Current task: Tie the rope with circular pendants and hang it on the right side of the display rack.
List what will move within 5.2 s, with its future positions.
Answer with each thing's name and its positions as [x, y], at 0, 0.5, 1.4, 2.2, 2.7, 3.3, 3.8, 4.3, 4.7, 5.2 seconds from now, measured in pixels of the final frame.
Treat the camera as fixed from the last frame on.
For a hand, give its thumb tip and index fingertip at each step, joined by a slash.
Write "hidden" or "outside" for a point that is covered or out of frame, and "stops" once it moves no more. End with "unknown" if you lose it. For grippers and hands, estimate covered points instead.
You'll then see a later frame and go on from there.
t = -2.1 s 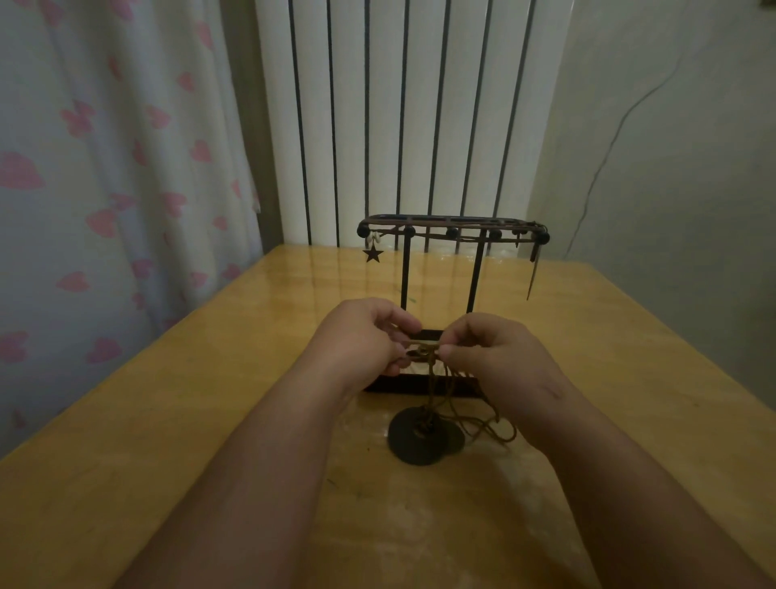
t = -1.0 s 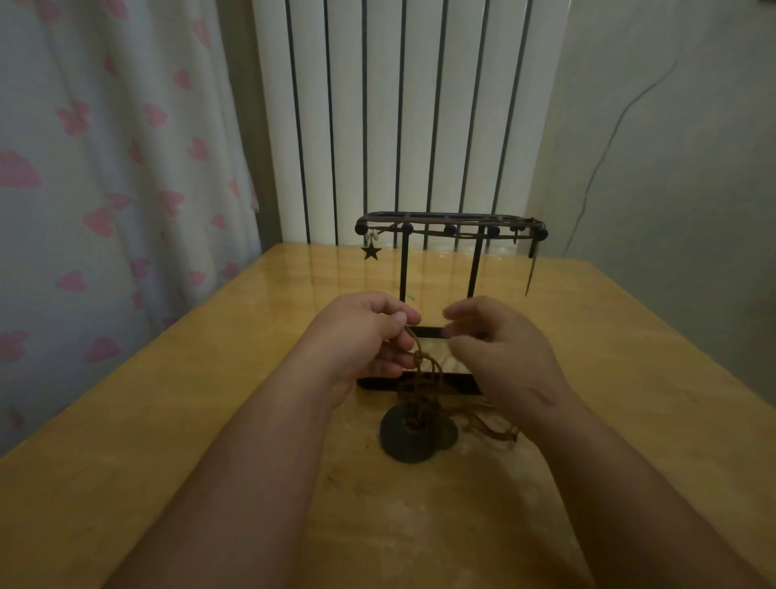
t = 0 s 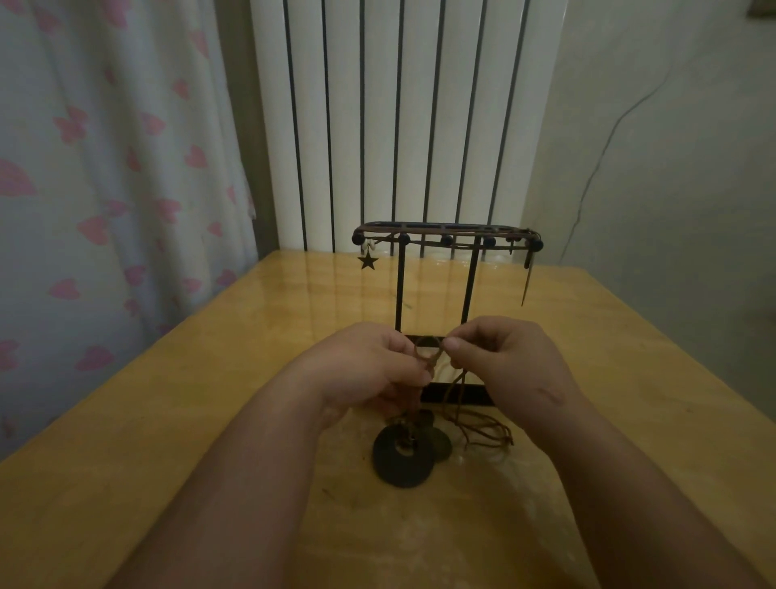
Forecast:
brown cord necklace with circular pendants: [417, 431] [426, 471] [424, 470] [421, 470] [423, 469] [422, 467] [422, 467] [414, 457] [415, 456] [420, 425]
left hand: [428, 377]/[435, 378] [431, 391]/[435, 385] [423, 385]/[427, 378] [422, 363]/[421, 378] [413, 365]/[418, 374] [421, 367]/[430, 371] [418, 370]/[430, 366] [407, 364]/[415, 357] [408, 374]/[424, 369] [413, 350]/[417, 346]
right hand: [445, 335]/[437, 340] [464, 345]/[465, 343] [433, 358]/[428, 370] [426, 359]/[422, 370] [430, 355]/[426, 363] [432, 350]/[429, 360] [431, 361]/[429, 373] [433, 376]/[432, 379] [432, 373]/[427, 373] [434, 396]/[431, 396]

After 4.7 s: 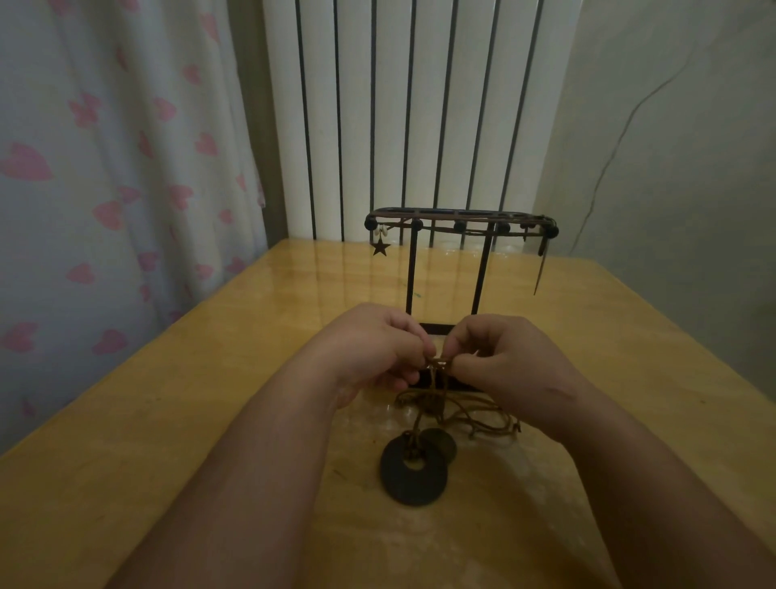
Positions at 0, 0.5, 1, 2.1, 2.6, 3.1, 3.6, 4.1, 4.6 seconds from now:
brown cord necklace with circular pendants: [426, 440] [431, 410] [427, 403] [453, 392] [472, 392] [483, 437] [486, 460] [480, 460] [493, 451]
left hand: [419, 359]/[435, 354] [425, 335]/[429, 332] [425, 329]/[427, 329] [409, 313]/[410, 318] [396, 311]/[414, 310] [422, 330]/[425, 345] [439, 325]/[436, 346] [428, 304]/[438, 337] [448, 343]/[449, 342]
right hand: [444, 358]/[439, 358] [445, 381]/[442, 381] [442, 338]/[444, 352] [444, 358]/[430, 371] [463, 360]/[472, 398] [479, 449]/[494, 478] [456, 400]/[462, 384] [444, 349]/[446, 369] [458, 336]/[453, 353]

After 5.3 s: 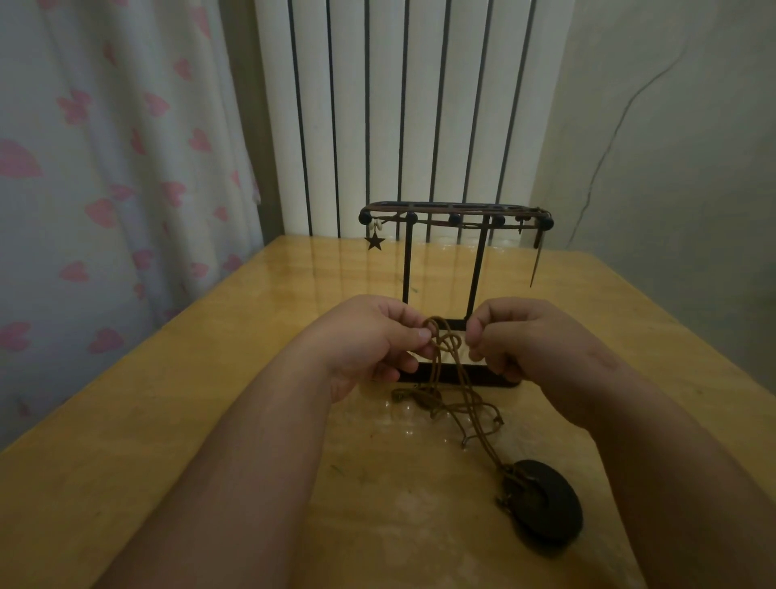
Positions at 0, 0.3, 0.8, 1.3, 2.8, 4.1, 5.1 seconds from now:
brown cord necklace with circular pendants: [487, 444] [486, 445] [484, 443] [491, 443] [504, 443] [503, 441] [492, 443]
left hand: [426, 339]/[436, 337] [423, 337]/[434, 337] [401, 339]/[432, 323] [412, 342]/[437, 336] [417, 327]/[433, 332] [436, 338]/[442, 350] [431, 340]/[435, 355]
right hand: [469, 341]/[465, 345] [438, 371]/[448, 346] [456, 347]/[451, 351] [461, 342]/[454, 350] [466, 345]/[455, 353] [466, 340]/[458, 359] [468, 335]/[456, 324]

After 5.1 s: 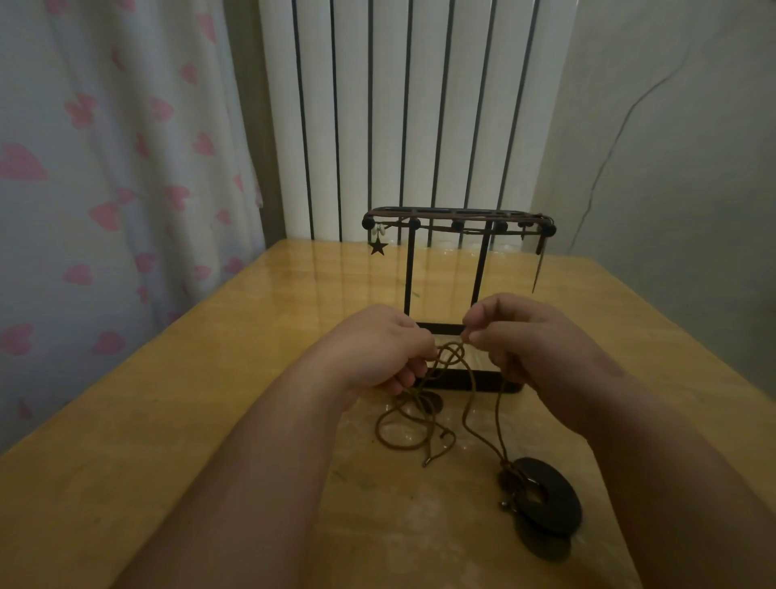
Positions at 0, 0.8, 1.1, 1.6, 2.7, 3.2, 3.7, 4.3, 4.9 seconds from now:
brown cord necklace with circular pendants: [495, 449] [496, 450] [495, 449] [480, 445] stops
left hand: [435, 345]/[438, 360] [442, 353]/[442, 368] [416, 342]/[423, 350] [421, 323]/[423, 323] [459, 351]/[470, 349] [434, 326]/[446, 355] [447, 336]/[452, 364] [441, 312]/[435, 360] [429, 331]/[437, 361]
right hand: [471, 341]/[459, 330] [459, 320]/[448, 331] [453, 336]/[451, 340] [470, 346]/[453, 352] [475, 314]/[458, 302] [500, 291]/[481, 293] [475, 302]/[460, 309] [431, 342]/[425, 314] [504, 312]/[492, 301]

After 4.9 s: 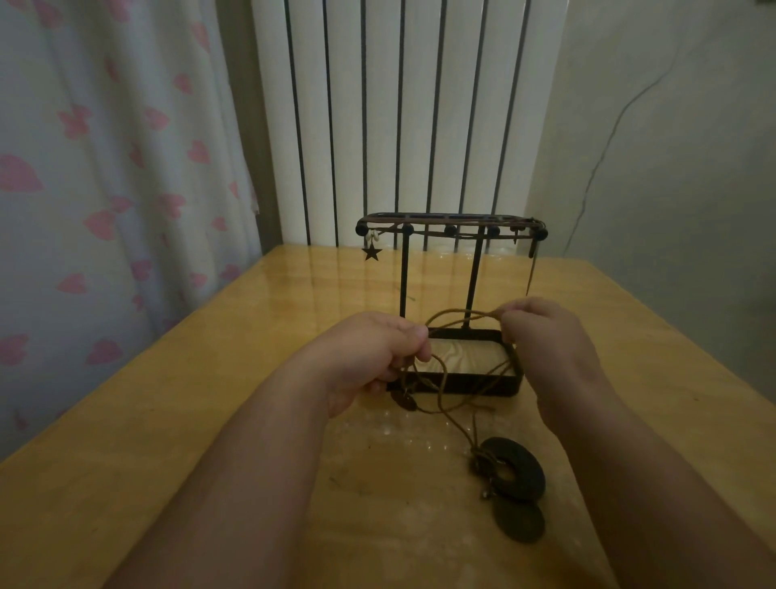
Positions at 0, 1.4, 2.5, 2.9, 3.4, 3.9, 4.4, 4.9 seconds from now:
brown cord necklace with circular pendants: [474, 443] [473, 441] [459, 396] [474, 389] [558, 344] [471, 434] [479, 425] [501, 419]
left hand: [424, 335]/[431, 365] [414, 322]/[424, 344] [397, 335]/[400, 335] [448, 366]/[468, 346] [325, 298]/[336, 304] [395, 277]/[414, 303] [420, 306]/[423, 334] [386, 324]/[410, 327]
right hand: [498, 315]/[485, 305] [468, 332]/[447, 328] [457, 346]/[454, 365] [464, 315]/[454, 350] [588, 283]/[574, 291] [443, 422]/[458, 435] [454, 308]/[440, 322] [557, 301]/[549, 309]

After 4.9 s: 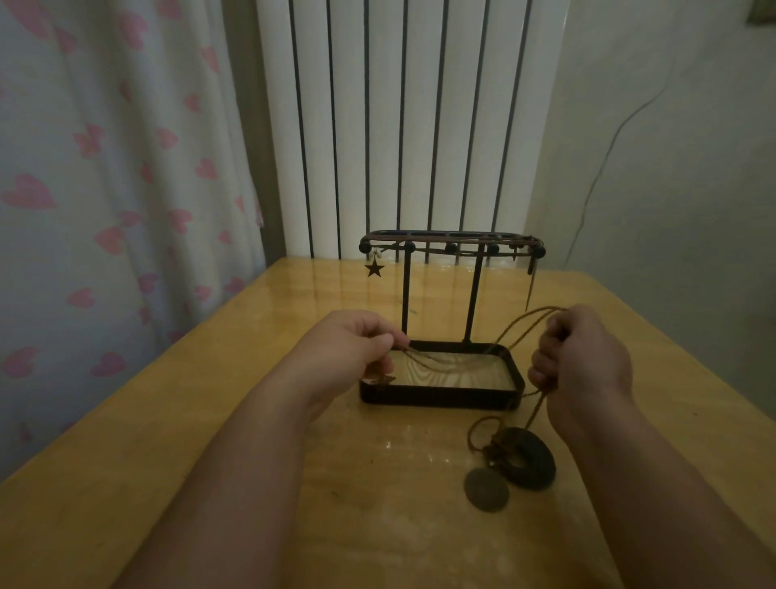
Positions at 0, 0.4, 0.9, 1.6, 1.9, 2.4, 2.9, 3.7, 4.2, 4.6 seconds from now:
brown cord necklace with circular pendants: [501, 435] [499, 437] [471, 446] [493, 437] [492, 439] [485, 442] [486, 415] [495, 388] [489, 376] [483, 372]
left hand: [388, 340]/[411, 343] [419, 329]/[430, 325] [416, 327]/[428, 324] [396, 336]/[411, 327] [382, 300]/[393, 296] [355, 275]/[365, 268] [343, 241]/[357, 234] [348, 249]/[356, 215] [395, 253]/[390, 221] [381, 248]/[388, 232]
right hand: [555, 318]/[547, 327] [469, 319]/[504, 284] [412, 364]/[409, 355] [492, 309]/[479, 324] [489, 309]/[475, 319] [471, 281]/[458, 288] [457, 239]/[449, 250] [459, 185]/[455, 200] [456, 150]/[448, 161] [458, 154]/[444, 165]

